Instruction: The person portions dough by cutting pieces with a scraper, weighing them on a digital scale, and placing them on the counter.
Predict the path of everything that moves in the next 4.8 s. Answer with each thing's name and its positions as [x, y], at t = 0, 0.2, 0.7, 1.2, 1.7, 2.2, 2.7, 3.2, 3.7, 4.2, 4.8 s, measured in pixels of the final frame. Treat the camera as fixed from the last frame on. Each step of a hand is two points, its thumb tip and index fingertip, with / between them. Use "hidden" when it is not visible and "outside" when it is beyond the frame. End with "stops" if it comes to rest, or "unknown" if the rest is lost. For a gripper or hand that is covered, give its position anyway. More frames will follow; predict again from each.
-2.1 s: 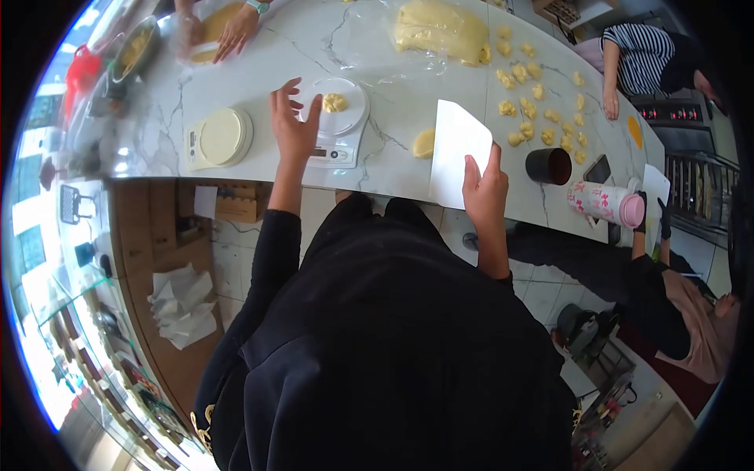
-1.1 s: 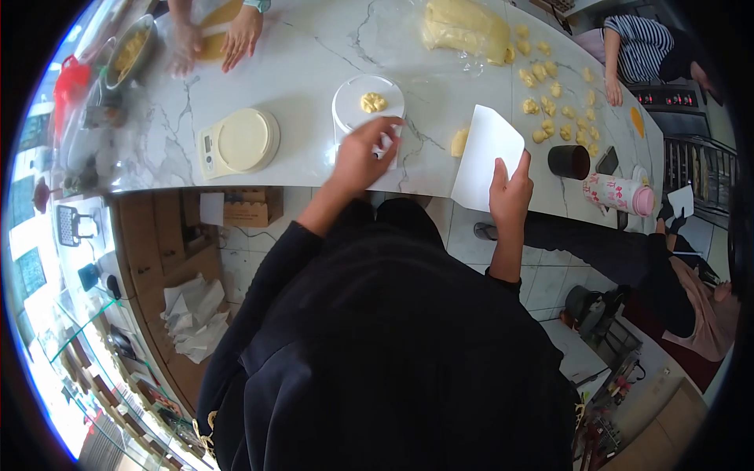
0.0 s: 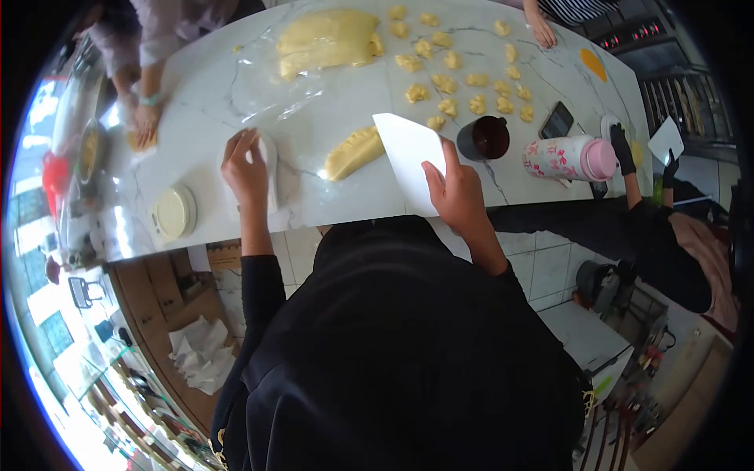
white plastic dough scraper: [411, 159] [432, 182] [445, 182] [372, 157] [277, 172] [228, 182] [196, 199] [221, 167] [346, 143] [380, 147] [309, 161]
white digital scale: [266, 171] [266, 171] [266, 171] [266, 171] [266, 171] [266, 171] [266, 171] [266, 171] [266, 171] [266, 171] [188, 175]
cream digital scale: [173, 213] [173, 213] [173, 213] [173, 213] [173, 213] [168, 220] [159, 226] [176, 263] [239, 217] [241, 181] [223, 189]
small yellow dough lump: [345, 118] [388, 106] [414, 116] stops
left hand: [256, 137]/[259, 126] [400, 111]/[394, 95] [406, 116]/[406, 99] [301, 178]/[263, 154] [259, 177]/[210, 160] [185, 210]/[144, 201] [179, 225]/[148, 206] [195, 263]/[159, 235] [285, 192]/[235, 167] [266, 141]/[218, 156] [206, 177]/[169, 163]
right hand: [424, 164]/[435, 135] [447, 188]/[457, 161] [461, 191]/[468, 166] [384, 152]/[383, 126] [281, 160]/[279, 139] [228, 170]/[229, 153] [195, 189]/[197, 175] [223, 157]/[225, 139] [360, 137]/[367, 119] [398, 144]/[401, 124] [322, 161]/[328, 139]

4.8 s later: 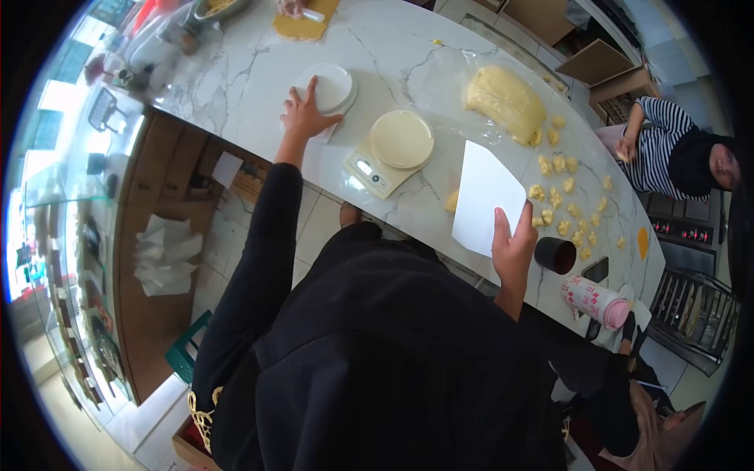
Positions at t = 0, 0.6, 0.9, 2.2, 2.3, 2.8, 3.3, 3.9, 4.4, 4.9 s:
white plastic dough scraper: [487, 197] [450, 195] [463, 209] [522, 245] [522, 247] [478, 221] [456, 186] [480, 204] [486, 220] [499, 232]
white digital scale: [323, 100] [277, 102] stops
cream digital scale: [391, 152] [394, 144] [369, 128] stops
small yellow dough lump: hidden hidden hidden hidden hidden [455, 205] [442, 201] [378, 118] stops
left hand: [339, 116]/[315, 74] [409, 170]/[427, 133] [388, 148]/[390, 108] [359, 150]/[299, 162] [361, 155]/[302, 164] [457, 214]/[459, 191] [444, 204]/[443, 192] [381, 115]/[377, 102] [435, 162]/[446, 129] [463, 211]/[471, 181]
right hand: [500, 207]/[510, 195] [460, 209]/[474, 201] [471, 222]/[486, 216] [532, 252]/[542, 237] [533, 254]/[543, 239] [485, 230]/[495, 214] [462, 190]/[470, 173] [489, 207]/[505, 200] [495, 224]/[508, 220] [509, 233]/[522, 224]

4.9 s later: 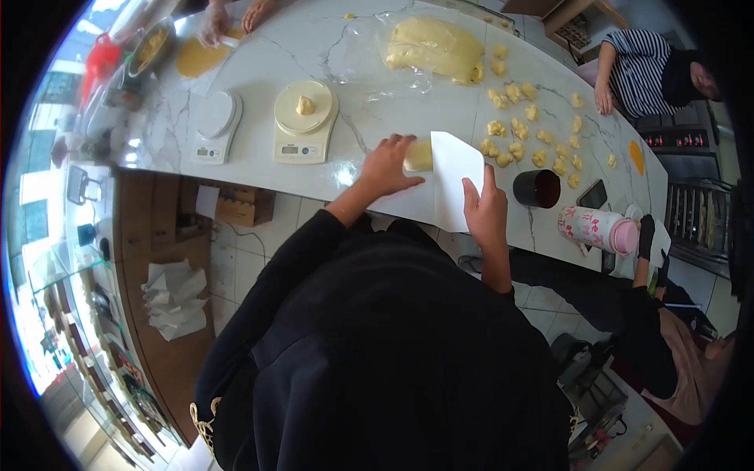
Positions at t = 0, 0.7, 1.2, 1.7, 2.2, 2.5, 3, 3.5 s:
white plastic dough scraper: [455, 179] [411, 176] [396, 141] [417, 156] [430, 158] [440, 161] [437, 165] [393, 160]
tiny yellow dough scrap: hidden [390, 167] [311, 111] hidden hidden hidden hidden hidden
left hand: [415, 170]/[414, 137] [393, 167]/[389, 161] [322, 112]/[306, 82] [317, 110]/[307, 84] [393, 180]/[399, 154] [407, 172]/[403, 155] [411, 166]/[404, 158] [387, 169]/[386, 164]
right hand: [465, 177]/[479, 163] [417, 171]/[425, 149] [404, 131]/[416, 111] [434, 154]/[452, 147] [443, 152]/[458, 139] [451, 156]/[462, 138] [441, 158]/[450, 134] [403, 174]/[406, 150]

